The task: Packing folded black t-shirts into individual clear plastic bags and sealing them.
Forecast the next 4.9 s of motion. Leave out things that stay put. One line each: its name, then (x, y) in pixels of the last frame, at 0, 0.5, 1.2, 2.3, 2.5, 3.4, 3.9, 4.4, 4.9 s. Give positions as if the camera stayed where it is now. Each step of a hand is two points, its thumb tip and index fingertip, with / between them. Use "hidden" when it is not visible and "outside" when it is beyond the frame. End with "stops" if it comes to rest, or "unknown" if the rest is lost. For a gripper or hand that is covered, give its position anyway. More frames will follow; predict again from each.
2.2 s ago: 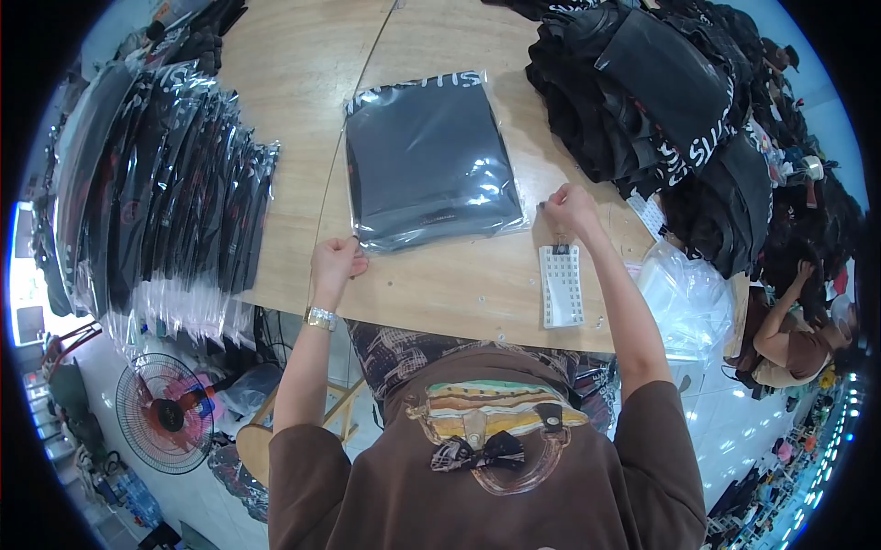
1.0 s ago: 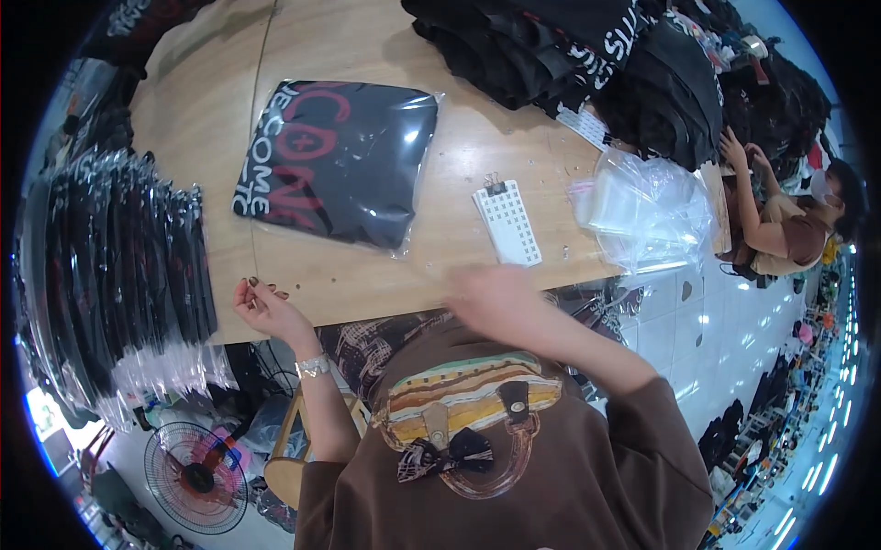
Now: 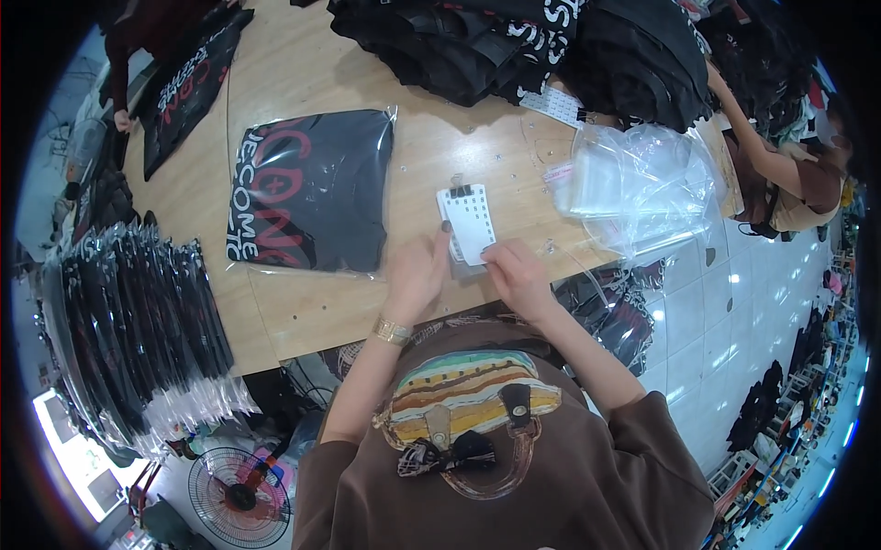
black t-shirt in clear bag: (312, 190) (312, 190) (312, 190) (309, 179) (233, 300) hidden hidden hidden hidden
white sticker sheets with binder clip: (467, 225) (468, 239) (469, 234) (476, 257) (476, 257) (451, 208) (531, 164) (533, 186) (533, 186)
left hand: (448, 228)/(447, 248) (464, 233)/(460, 232) (491, 262)/(492, 268) (275, 203)/(272, 200) (179, 322)/(176, 319) outside (234, 226)/(221, 204) (614, 267)/(636, 252) (617, 236)/(627, 190)
right hand: (492, 269)/(487, 260) (489, 265)/(487, 258) (504, 278)/(509, 269) (401, 179)/(384, 169) (424, 126)/(411, 118) (428, 257)/(417, 239) (506, 202)/(506, 181) (690, 261)/(693, 261) (701, 232)/(700, 235)

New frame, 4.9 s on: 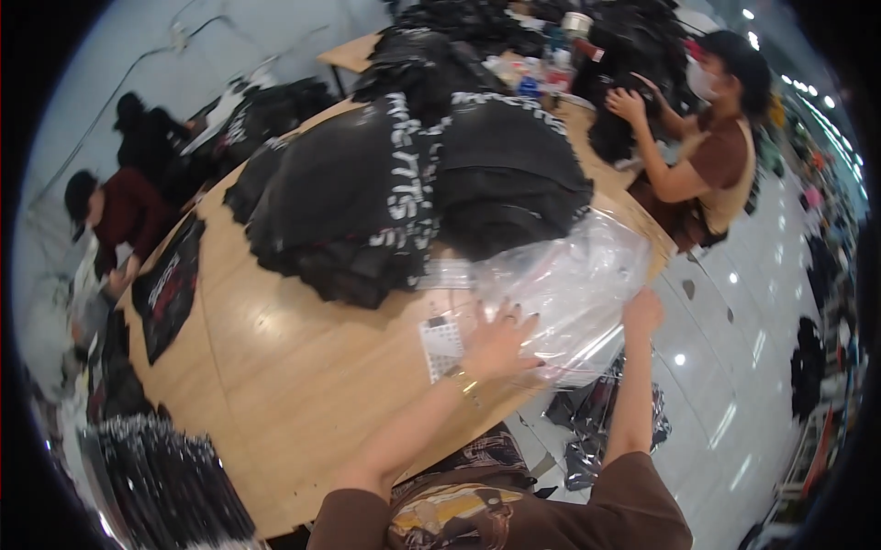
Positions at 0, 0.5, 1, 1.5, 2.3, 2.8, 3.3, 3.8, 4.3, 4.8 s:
folded black t-shirt: (347, 172) (347, 172) (347, 172) (347, 172) (360, 194) (301, 357) (294, 414) (289, 394) (285, 387) (279, 383)
clear plastic bag: (567, 300) (563, 284) (550, 276) (342, 358) (359, 340) (417, 429) (423, 412) (417, 388) (401, 366) (388, 347)
left hand: (536, 358)/(532, 313) (534, 337)/(526, 296) (481, 314)/(468, 298) (268, 242)/(275, 249) (289, 195)/(273, 195) (273, 412)/(273, 420) (341, 460)/(329, 454) (288, 403)/(287, 402) (304, 404)/(297, 398) (295, 396)/(278, 394)
right hand: (633, 295)/(636, 297) (635, 199)/(637, 200) (494, 207)/(495, 191) (301, 236)/(300, 247) (391, 274)/(398, 283) (372, 359)/(382, 360) (367, 356)/(370, 328) (333, 400)/(314, 371) (311, 401)/(316, 368) (320, 394)/(318, 369)

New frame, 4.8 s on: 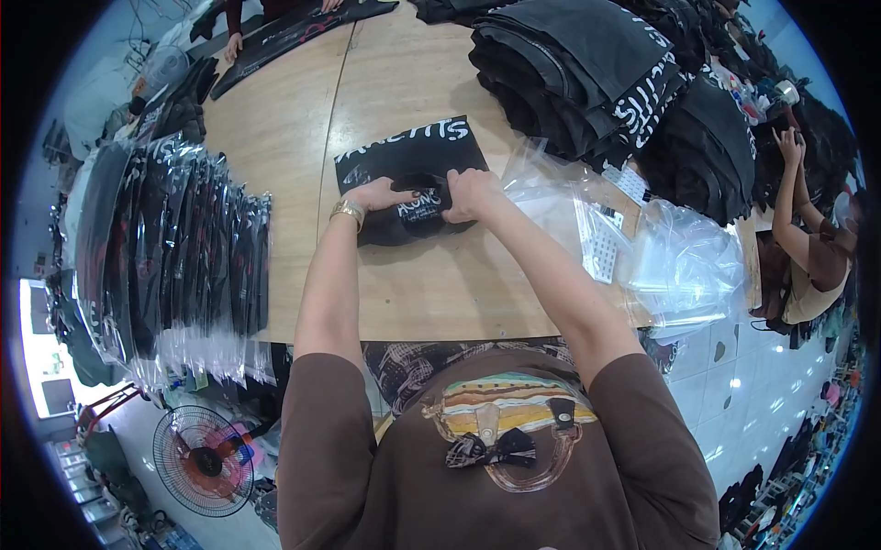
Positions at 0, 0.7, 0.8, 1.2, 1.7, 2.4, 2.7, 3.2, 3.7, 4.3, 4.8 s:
folded black t-shirt: (410, 176) (424, 207) (427, 209) (437, 244) stops
clear plastic bag: (553, 209) (565, 200) (527, 179) (420, 137) (424, 212) (408, 220) (419, 227) (426, 171) (430, 193) (429, 216) (431, 215)
left hand: (421, 198)/(390, 189) (453, 256)/(441, 212) (459, 258)/(449, 214) (358, 248)/(383, 219) (361, 242)/(341, 201) (348, 275)/(348, 281) (356, 266)/(356, 273) (338, 229)/(342, 240) (359, 246)/(361, 256) (360, 243)/(366, 257) (395, 253)/(379, 247)
right hand: (455, 210)/(465, 185) (529, 92)/(505, 54) (515, 16)/outside (532, 63)/(536, 56) (528, 230)/(528, 211) (441, 148)/(476, 106) (477, 197)/(485, 153) (454, 145)/(453, 137) (397, 128)/(401, 120) (457, 260)/(460, 242) (475, 244)/(473, 238)

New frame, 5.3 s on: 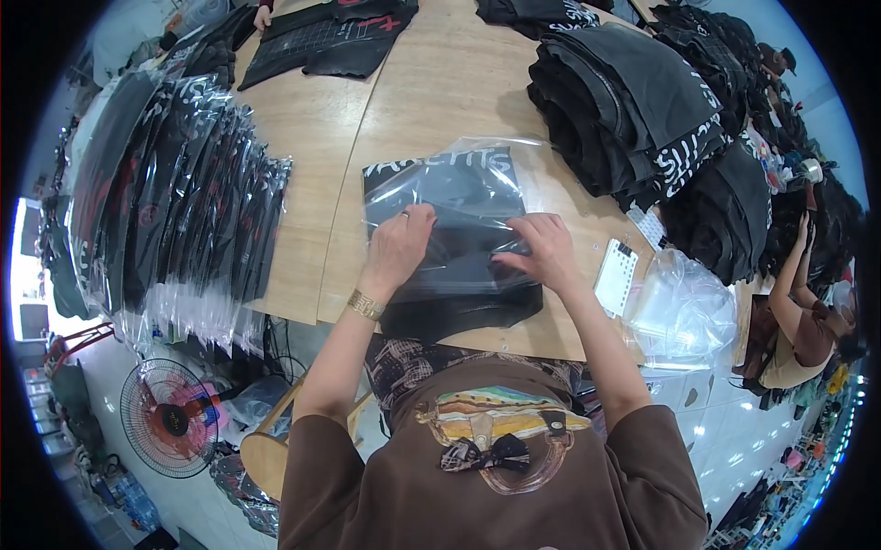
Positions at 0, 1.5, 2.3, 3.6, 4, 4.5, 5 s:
folded black t-shirt: (449, 247) (449, 247) (449, 247) (449, 247) (449, 247) (451, 283) (440, 199)
clear plastic bag: (461, 217) (463, 111) (439, 116) (438, 122) (450, 140) (447, 208) (438, 177)
left hand: (431, 225)/(427, 224) (391, 138)/(396, 124) (367, 157)/(379, 139) (371, 180)/(367, 187) (365, 236)/(368, 238) (370, 310)/(373, 311) (361, 258)/(366, 264)
right hand: (512, 240)/(516, 223) (521, 170)/(525, 172) (394, 175)/(395, 171) (511, 183)/(517, 190) (535, 208)/(535, 215) (541, 281)/(543, 285) (534, 220)/(532, 225)

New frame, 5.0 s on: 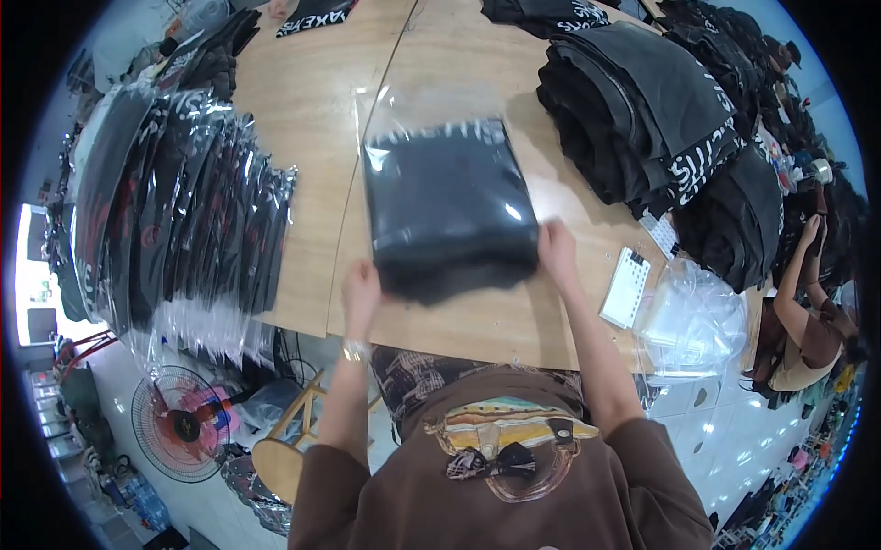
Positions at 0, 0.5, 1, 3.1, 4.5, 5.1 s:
folded black t-shirt: (449, 209) (429, 165) (446, 190) (443, 198) (452, 204) (452, 204)
clear plastic bag: (446, 186) (430, 165) (452, 196) (444, 205) (452, 202) (452, 203)
left hand: (371, 268)/(376, 274) (373, 269)/(380, 275) (397, 315)/(401, 318) (378, 310)/(377, 303) (384, 298)/(381, 303) (384, 287)/(377, 287)
right hand: (544, 228)/(542, 233) (534, 211)/(535, 218) (562, 249)/(565, 251) (681, 251)/(695, 234) (555, 249)/(554, 256) (550, 231)/(556, 231)

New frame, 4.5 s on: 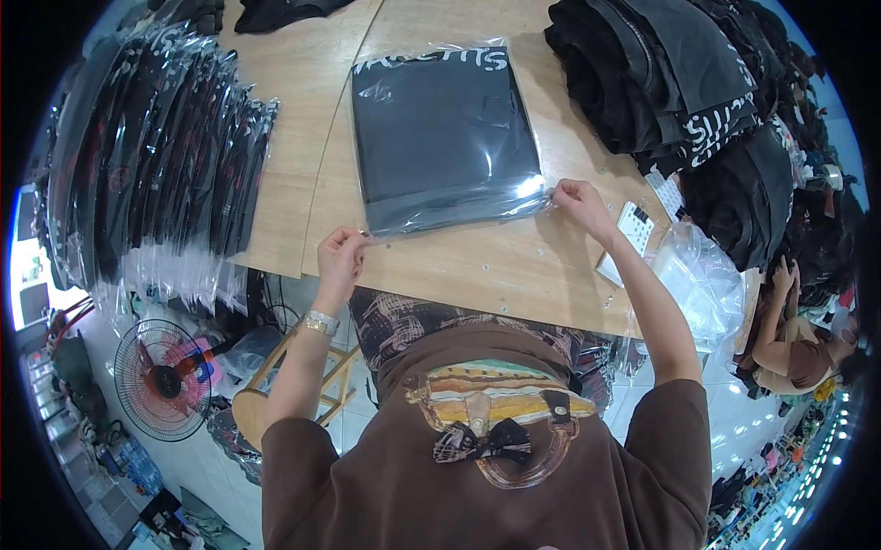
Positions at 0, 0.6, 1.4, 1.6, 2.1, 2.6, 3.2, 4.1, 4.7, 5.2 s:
folded black t-shirt: (445, 137) (445, 139) (495, 77) (563, 18) (471, 138) (471, 138) (471, 138) (469, 130) (361, 159) (140, 541)
clear plastic bag: (445, 137) (445, 139) (496, 76) (562, 18) (471, 138) (471, 138) (471, 138) (469, 130) (361, 159) (140, 541)
left hand: (364, 236)/(361, 242) (365, 224)/(358, 225) (331, 221)/(312, 224) (324, 220)/(310, 221) (394, 173)/(381, 166) (597, 235)/(586, 235) (603, 256)/(589, 268) (400, 191)/(403, 200) (176, 147)/(193, 122) outside
right hand: (555, 195)/(552, 203) (551, 175)/(557, 176) (530, 11)/(541, 11) outside (536, 332)/(548, 323) (609, 279)/(615, 266) (608, 283)/(612, 277) (471, 200)/(471, 193) (578, 195)/(575, 178) (482, 205)/(473, 196)

